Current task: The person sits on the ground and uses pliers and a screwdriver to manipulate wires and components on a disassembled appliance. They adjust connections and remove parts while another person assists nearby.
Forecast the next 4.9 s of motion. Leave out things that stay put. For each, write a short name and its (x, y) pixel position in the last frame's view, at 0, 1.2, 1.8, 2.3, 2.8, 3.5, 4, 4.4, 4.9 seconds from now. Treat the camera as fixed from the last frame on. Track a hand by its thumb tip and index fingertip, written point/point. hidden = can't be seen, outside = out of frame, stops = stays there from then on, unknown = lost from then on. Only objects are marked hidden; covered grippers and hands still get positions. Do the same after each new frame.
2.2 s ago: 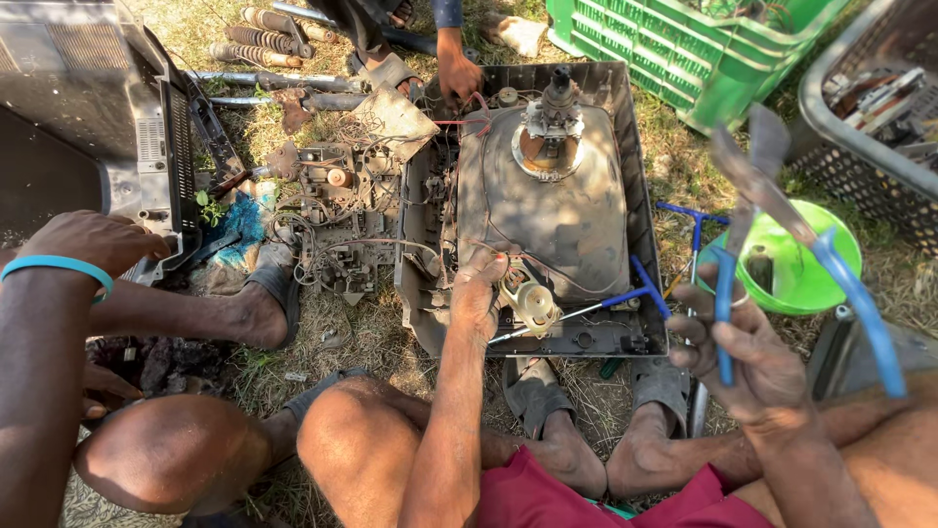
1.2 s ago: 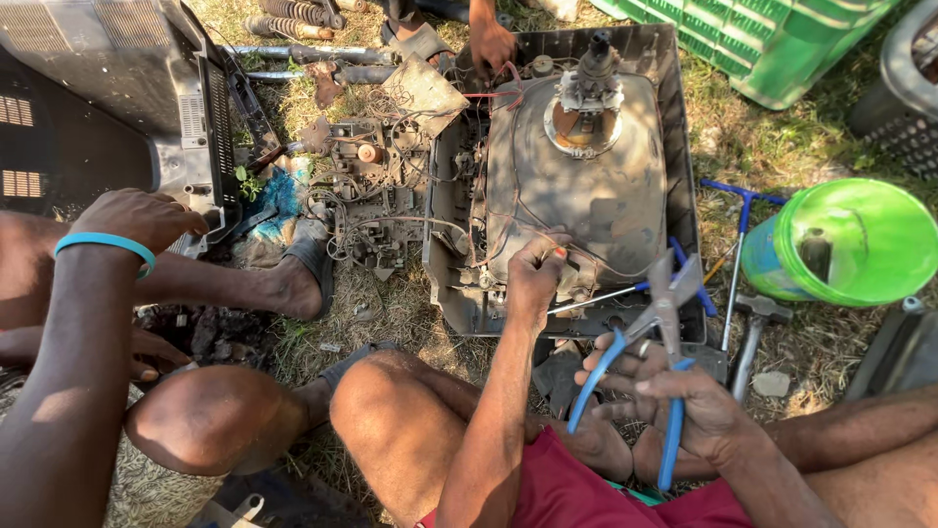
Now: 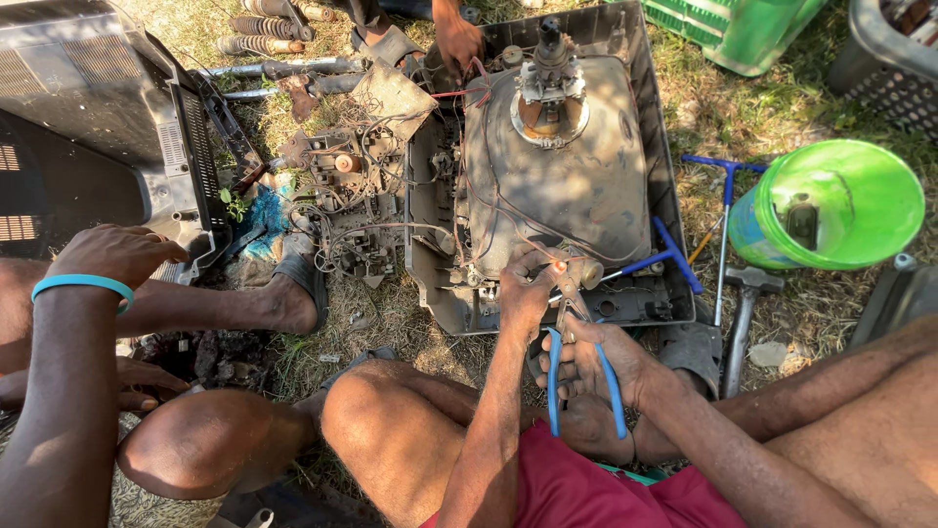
blue-handled snips: (579, 337) (574, 376) (583, 369) (594, 342) (596, 346) (578, 309) (579, 333) (599, 349) (607, 338)
oval speaker: (580, 271) (620, 301) stops
small round tweeter: hidden hidden hidden hidden (562, 294) (537, 273) (521, 263) (541, 266) (552, 258)
thin red wire: (510, 217) (500, 237) (495, 226) (502, 240) (514, 258) (504, 240) (485, 234) (501, 233) (510, 225)
left hand: (146, 263)/(187, 250) (128, 277)/(167, 266) (122, 275)/(162, 263) (125, 271)/(161, 262) (123, 284)/(147, 275) (121, 276)/(142, 271) (113, 279)/(139, 268) (118, 272)/(156, 260) (129, 259)/(165, 251)
right hand: (571, 312)/(548, 346) (560, 381)/(543, 394) (565, 375)/(557, 373) (578, 370)/(581, 354) (551, 311)/(538, 313) (569, 276)/(546, 259) (536, 332)/(546, 324) (590, 372)/(616, 358) (604, 355)/(630, 339)

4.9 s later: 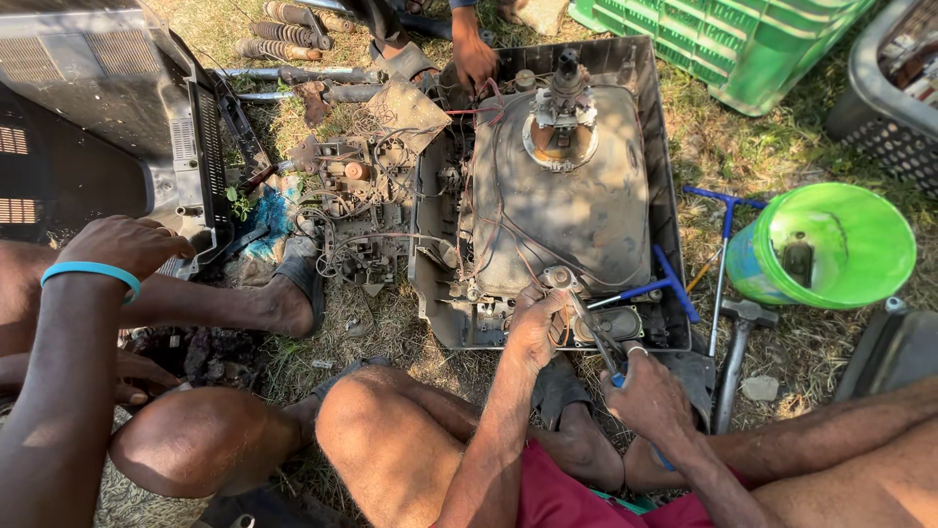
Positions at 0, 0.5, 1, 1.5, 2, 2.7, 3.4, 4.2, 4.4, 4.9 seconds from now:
blue-handled snips: (608, 359) (613, 370) (618, 373) (611, 366) (612, 368) (606, 373) (589, 355) (586, 329) (573, 316) (551, 321)
small round tweeter: (558, 280) (564, 287) (560, 270) (559, 265) (587, 302) hidden hidden hidden hidden hidden
thin red wire: (519, 246) (522, 254) (517, 254) (518, 248) (524, 259) (523, 264) (508, 280) (516, 223) (485, 223) (467, 246)
left hand: (155, 254)/(188, 249) (156, 263)/(189, 258) (141, 276)/(186, 260) (142, 274)/(185, 260) (134, 278)/(183, 257) (130, 279)/(177, 257) (134, 264)/(176, 247) (145, 237)/(174, 230) (143, 224)/(169, 220) (132, 229)/(157, 223)
right hand: (606, 376)/(631, 362) (608, 385)/(633, 371) (599, 391)/(620, 382) (595, 389)/(611, 377) (596, 387)/(622, 381) (583, 384)/(586, 396) (567, 367)/(573, 375) (560, 334)/(562, 358) (547, 320)/(548, 342) (525, 328)/(529, 352)

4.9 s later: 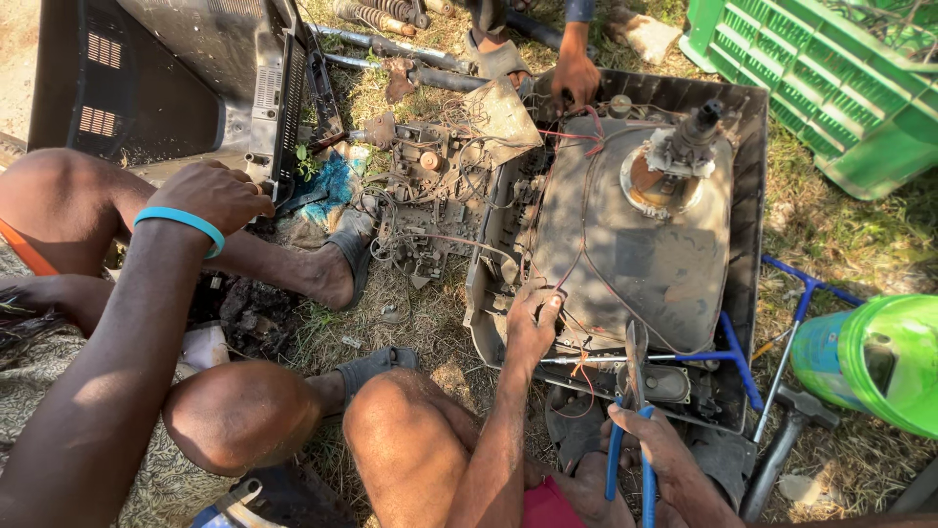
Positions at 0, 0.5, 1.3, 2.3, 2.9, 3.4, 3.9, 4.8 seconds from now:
blue-handled snips: (635, 399) (640, 438) outside outside outside outside (650, 506) (650, 506)
thin red wire: (569, 301) (573, 283) (576, 414) (724, 455) stops
left hand: (247, 214)/(269, 210) (223, 268)/(253, 260) (136, 430)/(191, 401) (654, 430)/(647, 358) (869, 364)/(818, 248) (849, 341)/(802, 274) (826, 305)/(758, 249) (850, 295)/(812, 240)
right hand: (613, 406)/(608, 431) (632, 484)/(626, 496) outside outside outside outside outside (842, 459)/(841, 476)

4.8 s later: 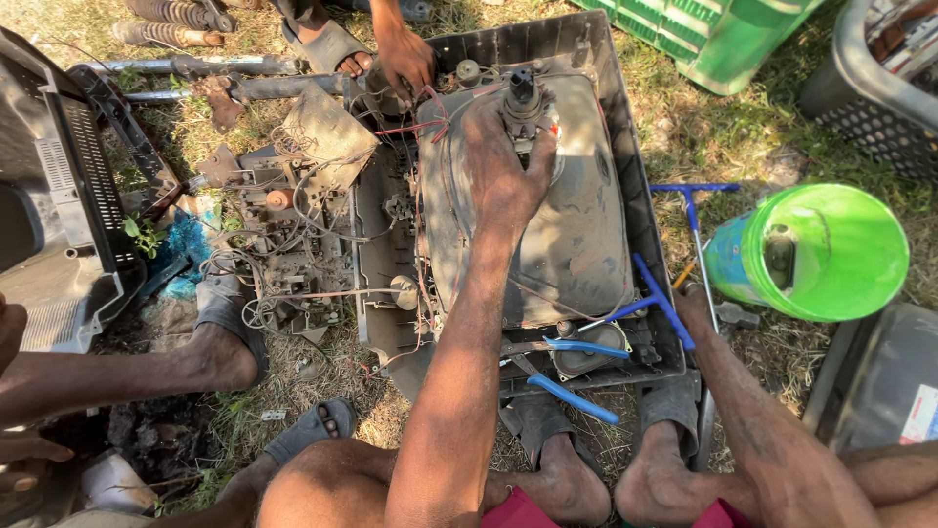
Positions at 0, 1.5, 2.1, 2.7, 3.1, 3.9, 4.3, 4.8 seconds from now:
green plastic bucket: (811, 254) (778, 271) (806, 284) (894, 244) (873, 249) stops
green and yellow screwdriver: (684, 274) (722, 296) (709, 299) (717, 302) (717, 302) (748, 354) (745, 362) (777, 422)
opened CRT television: (516, 213) (516, 213) (516, 213) (516, 213) (504, 220) (511, 222) (516, 227) (513, 237)
left hand: (553, 133)/(511, 97) (530, 89)/(496, 50) (549, 139)/(492, 107) (714, 352)/(709, 320) (693, 320)/(664, 278) (702, 358)/(687, 306) (663, 404)/(665, 388) (650, 445)/(650, 441)
right hand: (651, 272)/(657, 285) (710, 295)/(717, 291) (737, 294)/(744, 295) (829, 282)/(850, 270) (680, 316)/(682, 328) (706, 349)/(705, 357) (704, 346)/(704, 358) (742, 389)/(746, 396)

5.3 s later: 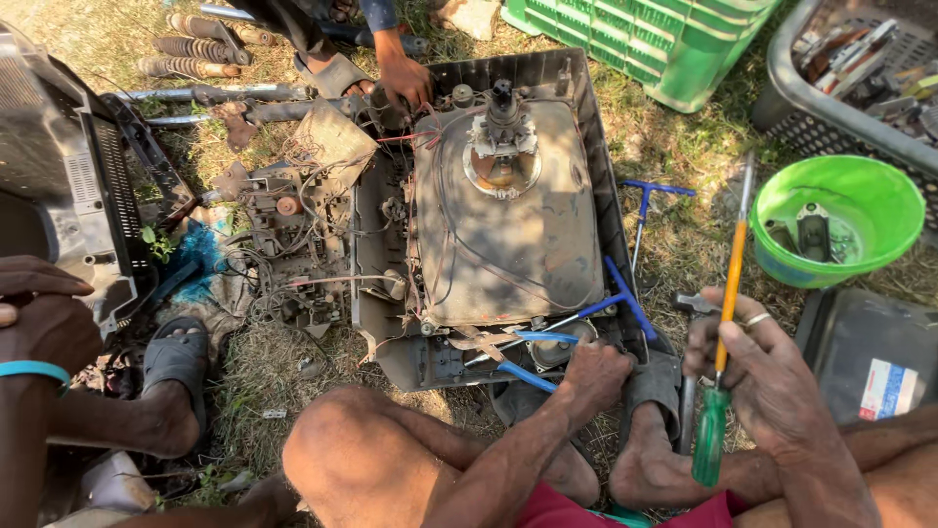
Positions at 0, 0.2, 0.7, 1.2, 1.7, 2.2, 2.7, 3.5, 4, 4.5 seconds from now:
green and yellow screwdriver: (725, 323) (640, 346) (537, 340) (534, 306) (520, 301) (519, 300) (541, 298) (545, 297) (552, 261) (540, 286)
left hand: (618, 370)/(628, 363) (588, 277)/(607, 269) (529, 197)/(526, 166) (524, 172)/(531, 155) (517, 174)/(528, 167) (524, 185)/(542, 181) (535, 202)/(547, 193) (546, 196)/(558, 183) (559, 248)/(553, 255) (553, 276)/(549, 280)
right hand: (726, 336)/(707, 327) (632, 381)/(618, 359) (567, 388)/(564, 339) (562, 357)/(558, 313) (551, 351)/(548, 311) (562, 351)/(548, 320) (553, 346)/(542, 353) (577, 343)/(546, 354) (565, 319)/(544, 331) unknown

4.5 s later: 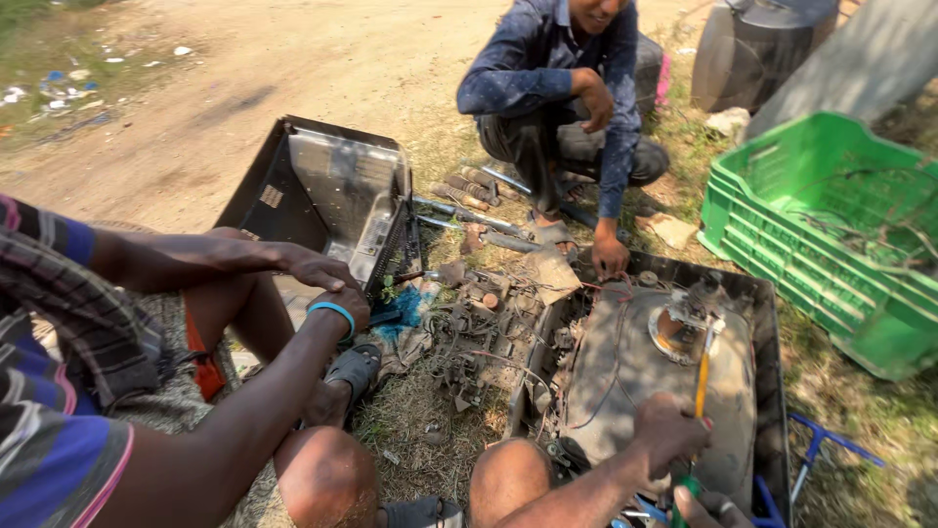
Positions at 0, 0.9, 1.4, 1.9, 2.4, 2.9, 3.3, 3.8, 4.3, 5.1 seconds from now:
green and yellow screwdriver: (698, 418) (714, 451) (718, 466) (720, 452) (722, 458) (737, 460) (747, 459) (748, 463) (757, 464) (764, 458)
left hand: (708, 426)/(701, 430) (722, 424)/(727, 430) (720, 408)/(730, 405) (725, 391)/(735, 393) (730, 385)/(735, 386) (732, 375)/(738, 380) (731, 375)/(737, 382) (740, 380)/(742, 386) (737, 381)/(747, 380) (753, 380)/(752, 374)

